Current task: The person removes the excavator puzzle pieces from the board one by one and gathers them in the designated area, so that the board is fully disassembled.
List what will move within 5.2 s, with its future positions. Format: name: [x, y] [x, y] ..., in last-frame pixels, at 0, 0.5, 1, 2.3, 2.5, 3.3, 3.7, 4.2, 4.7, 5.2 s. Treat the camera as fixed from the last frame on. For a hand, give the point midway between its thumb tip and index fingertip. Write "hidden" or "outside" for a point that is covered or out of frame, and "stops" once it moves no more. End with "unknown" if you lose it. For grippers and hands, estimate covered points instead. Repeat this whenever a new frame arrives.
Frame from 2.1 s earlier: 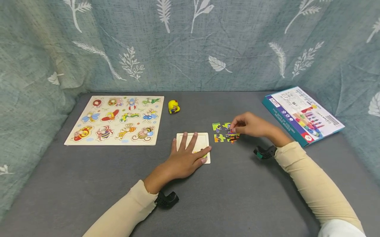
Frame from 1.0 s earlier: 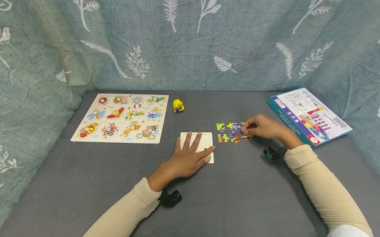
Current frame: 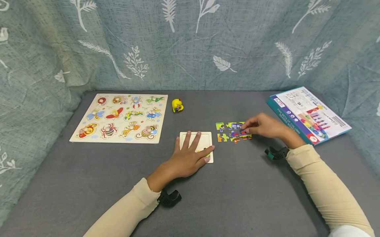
right hand: [235, 130] [236, 127] [233, 124] [208, 128] [205, 129] [191, 135] [186, 138] [183, 141] stops

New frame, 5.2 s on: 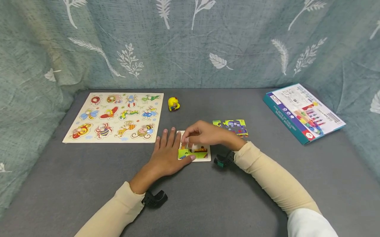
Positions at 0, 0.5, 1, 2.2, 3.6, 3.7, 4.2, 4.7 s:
green jigsaw corner piece with blue patch: [183, 153] [183, 153] [183, 153] [187, 151] [209, 145] [211, 146] [217, 148] [221, 148]
right hand: [177, 141] [176, 144] [176, 147] [179, 143] [199, 139] [201, 139] [207, 142] [211, 141]

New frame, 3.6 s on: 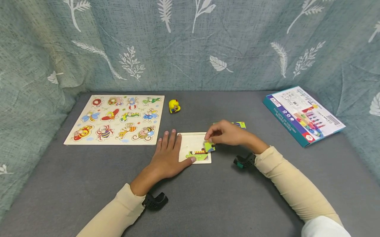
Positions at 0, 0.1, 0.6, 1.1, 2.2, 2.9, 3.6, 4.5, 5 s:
green jigsaw corner piece with blue patch: [210, 147] [212, 148] [218, 150] [222, 150] stops
right hand: [200, 141] [202, 141] [208, 144] [211, 143] [209, 136] [202, 135] [196, 136] [188, 141] [187, 142]

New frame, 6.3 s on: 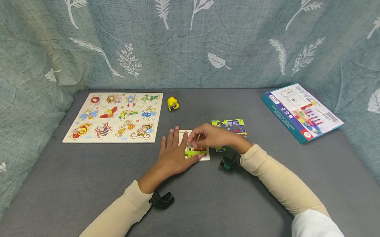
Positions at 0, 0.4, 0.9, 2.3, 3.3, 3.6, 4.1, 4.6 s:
green jigsaw edge piece with track: [192, 153] [192, 153] [193, 153] [203, 146] [226, 142] [232, 145] stops
right hand: [185, 145] [184, 146] [185, 148] [196, 139] [217, 137] [222, 139] stops

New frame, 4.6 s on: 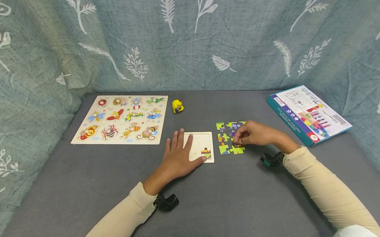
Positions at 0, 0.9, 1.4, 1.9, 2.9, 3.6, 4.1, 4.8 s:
green jigsaw corner piece with orange track: [206, 153] [206, 153] [206, 153] [206, 153] [206, 153] [206, 153] [206, 153] [214, 149]
right hand: [228, 142] [213, 138] [204, 142] [200, 144] [199, 143] [197, 146] [198, 149] [205, 144]

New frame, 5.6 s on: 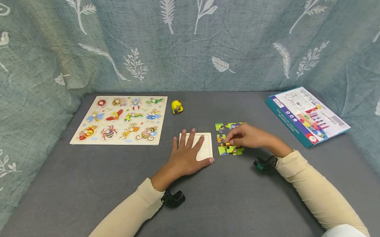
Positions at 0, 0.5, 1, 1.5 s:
green jigsaw corner piece with orange track: [230, 148] [237, 148] [246, 148] [248, 147]
right hand: [219, 142] [226, 142] [233, 141] [235, 141]

